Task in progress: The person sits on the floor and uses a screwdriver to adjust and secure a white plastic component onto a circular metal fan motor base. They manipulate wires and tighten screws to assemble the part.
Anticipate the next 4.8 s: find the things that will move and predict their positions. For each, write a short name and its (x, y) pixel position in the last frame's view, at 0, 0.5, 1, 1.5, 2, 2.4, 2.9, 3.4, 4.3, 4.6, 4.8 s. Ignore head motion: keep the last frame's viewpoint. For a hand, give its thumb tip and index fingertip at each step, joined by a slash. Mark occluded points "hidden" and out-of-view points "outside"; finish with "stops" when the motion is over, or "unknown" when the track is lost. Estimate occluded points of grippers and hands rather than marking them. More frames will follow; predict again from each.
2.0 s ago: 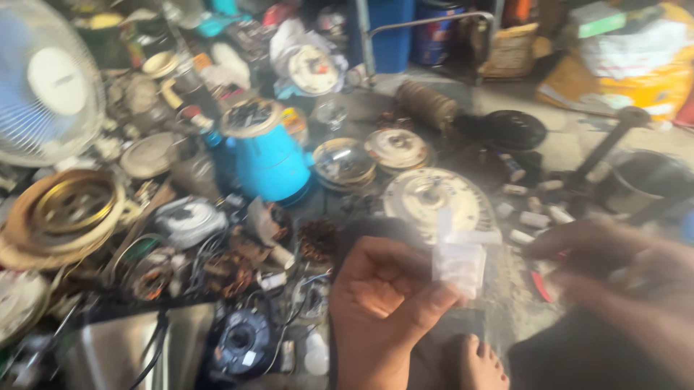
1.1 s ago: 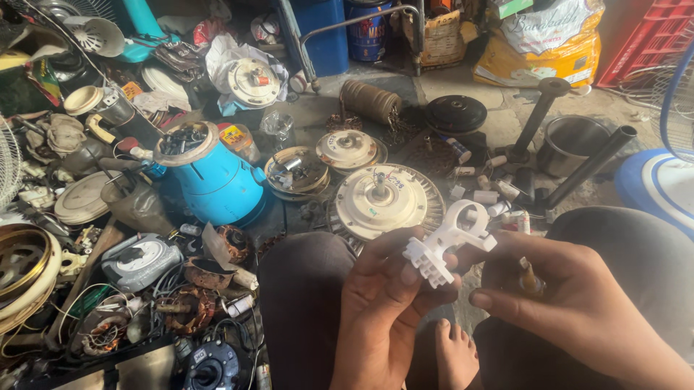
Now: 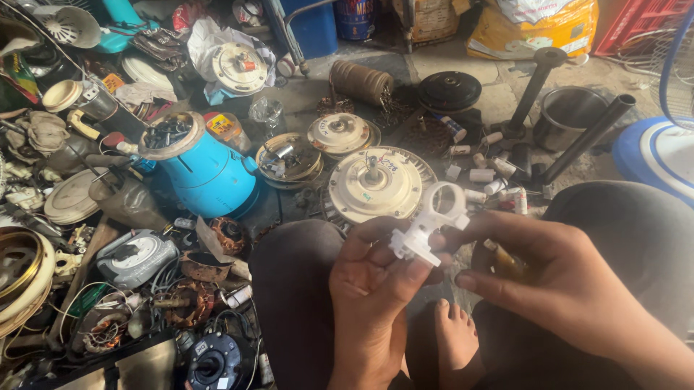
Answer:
white plastic connector bracket: (428, 224) (439, 217) (442, 215) (439, 214) (439, 211) (440, 215) (438, 221) (437, 225) (433, 228) (430, 234) (430, 236)
yellow screwdriver: (503, 260) (521, 220) (545, 275) (533, 272) (531, 263) (538, 270) (529, 284) (527, 314) (548, 335) (542, 338) (540, 346)
left hand: (422, 268)/(402, 226) (420, 254)/(419, 235) (440, 271)/(425, 244) (433, 262)/(430, 242) (433, 263)/(434, 247) (435, 269)/(435, 250) (436, 273)/(426, 254) (436, 276)/(415, 254) (427, 293)/(405, 249) (430, 297)/(405, 254) (423, 301)/(402, 256)
right hand: (470, 285)/(458, 244) (471, 238)/(465, 225) (464, 260)/(465, 231) (467, 259)/(461, 233) (467, 248)/(464, 224) (471, 255)/(471, 235) (464, 267)/(465, 245) (459, 266)/(460, 248) (460, 272)/(463, 248) (457, 284)/(458, 257) (448, 289)/(446, 261)

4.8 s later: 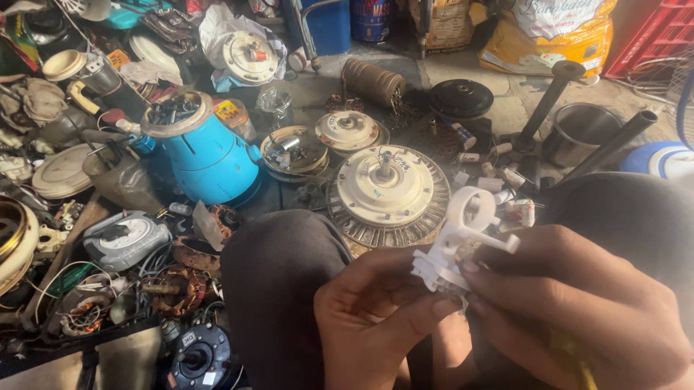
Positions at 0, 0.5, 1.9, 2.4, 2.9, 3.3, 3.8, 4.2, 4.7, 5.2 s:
white plastic connector bracket: (457, 239) (474, 309) (414, 320) (407, 275) (428, 263) (425, 255) (432, 248) (432, 241) (429, 239) (407, 226)
yellow screwdriver: (575, 358) hidden (505, 305) (488, 300) (486, 275) (474, 260) (476, 248) (488, 236) (493, 240) (547, 217)
left hand: (444, 306)/(424, 259) (473, 357)/(445, 318) (433, 333)/(416, 307) (416, 280)/(400, 249) (433, 282)/(426, 244) (429, 266)/(422, 233) (434, 259)/(428, 235) (434, 255)/(430, 242) (431, 246)/(429, 240) (412, 234)/(409, 223)
right hand: (475, 294)/(477, 265) (502, 347)/(506, 325) (460, 305)/(461, 298) (444, 298)/(443, 288) (449, 275)/(448, 271) (444, 267)/(443, 265) (441, 257)/(442, 240) (459, 238)/(458, 224) (505, 213)/(487, 233) (547, 191)/(530, 189)

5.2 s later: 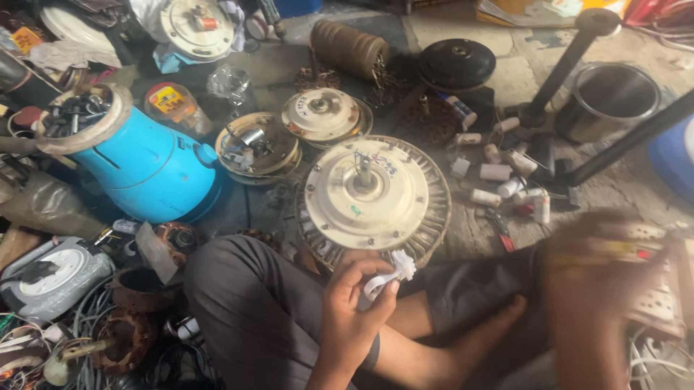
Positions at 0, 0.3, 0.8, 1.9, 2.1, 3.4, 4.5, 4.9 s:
white plastic connector bracket: (391, 273) (382, 218) (363, 174) (361, 172) (362, 175) (358, 169) stops
yellow screwdriver: (591, 258) (436, 212) (400, 159) (400, 159) (401, 159) (418, 181) (409, 184) (418, 184)
left hand: (399, 284)/(394, 270) (387, 229)/(381, 215) (371, 184)/(354, 177) (371, 179)/(343, 158) (370, 179)/(345, 158) (368, 176)/(345, 160) (365, 180)/(344, 158) (367, 185)/(345, 163)
right hand: (592, 219)/(564, 213) (402, 229)/(404, 203) (381, 177)/(375, 158) (375, 178)/(373, 159) (377, 180)/(376, 160) (422, 194)/(412, 172) (423, 198)/(409, 175) (419, 194)/(406, 173)

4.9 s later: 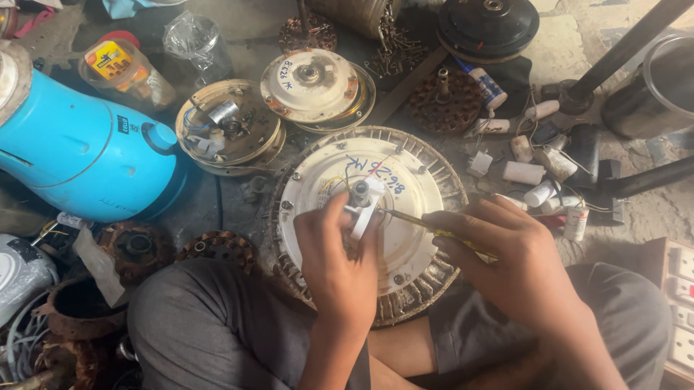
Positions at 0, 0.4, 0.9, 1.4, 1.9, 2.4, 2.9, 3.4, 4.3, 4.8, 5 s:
yellow screwdriver: (445, 234) (448, 234) (450, 234) (445, 235) (444, 237) (441, 234) (442, 231) (457, 227) (450, 225) (445, 225) (436, 226)
left hand: (377, 224)/(349, 198) (373, 237)/(362, 226) (380, 235)/(364, 232) (381, 232)/(363, 235) (378, 229)/(360, 232) (376, 230)/(359, 231) (373, 224)/(353, 220) (374, 223)/(349, 200) stops
right hand: (444, 246)/(431, 219) (450, 250)/(438, 223) (452, 250)/(444, 220) (454, 250)/(441, 222) (448, 252)/(438, 222) (445, 250)/(437, 222) (441, 243)/(445, 220) (450, 241)/(455, 215) (447, 239)/(455, 214) (445, 231)/(450, 216) (437, 231)/(441, 212)

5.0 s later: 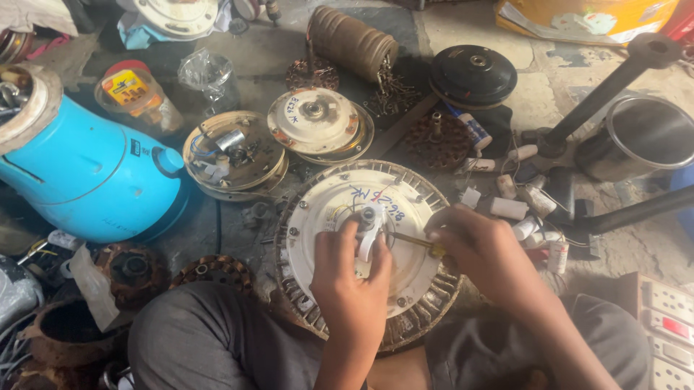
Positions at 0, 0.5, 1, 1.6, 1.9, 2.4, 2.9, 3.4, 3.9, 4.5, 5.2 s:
yellow screwdriver: (434, 247) (436, 238) (437, 243) (438, 243) (445, 238) (443, 240) (456, 241) (450, 247) (448, 247) (435, 252) (482, 263)
left hand: (379, 241)/(358, 220) (379, 242)/(353, 220) (379, 236)/(354, 221) (383, 238)/(357, 220) (384, 236)/(358, 219) (385, 236)/(361, 217) (385, 238)/(363, 217) (388, 239)/(364, 220) (386, 239)/(364, 222) (383, 244)/(367, 222) (381, 225)/(368, 196)
right hand: (434, 251)/(438, 234) (438, 246)/(441, 229) (431, 260)/(441, 237) (434, 250)/(438, 231) (438, 244)/(439, 232) (444, 250)/(442, 226) (444, 256)/(450, 234) (444, 258)/(450, 237) (439, 259)/(442, 239) (422, 253)/(424, 261) (488, 277)/(482, 268)

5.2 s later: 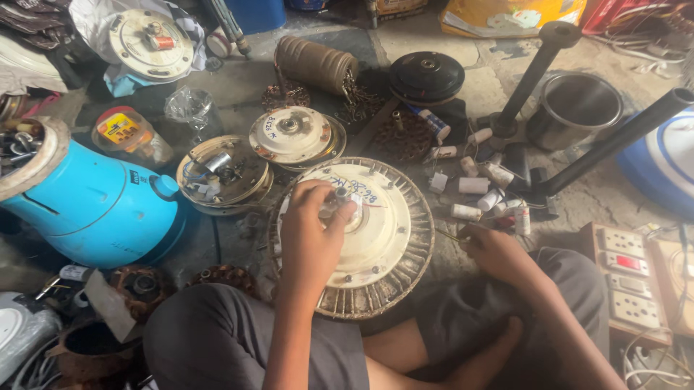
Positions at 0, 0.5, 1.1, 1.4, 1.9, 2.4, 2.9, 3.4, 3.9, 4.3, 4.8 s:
yellow screwdriver: (460, 241) (462, 249) (466, 263) stops
left hand: (351, 209)/(336, 186) (363, 197)/(354, 186) (360, 202)/(356, 181) (319, 209)/(322, 201) (365, 252)/(361, 231) (340, 244)/(339, 233) (335, 236)/(331, 224) (328, 230)/(319, 221) (345, 229)/(327, 195) (349, 217)/(336, 204) (345, 231)/(345, 229)
right hand: (466, 250)/(460, 244) (410, 254)/(418, 232) (386, 235)/(390, 228) (396, 247)/(400, 240) (373, 256)/(375, 247) (380, 216)/(381, 198) (356, 247)/(346, 229) (367, 236)/(364, 223) (368, 235)/(365, 224) (368, 239)/(365, 226) (385, 238)/(389, 230)

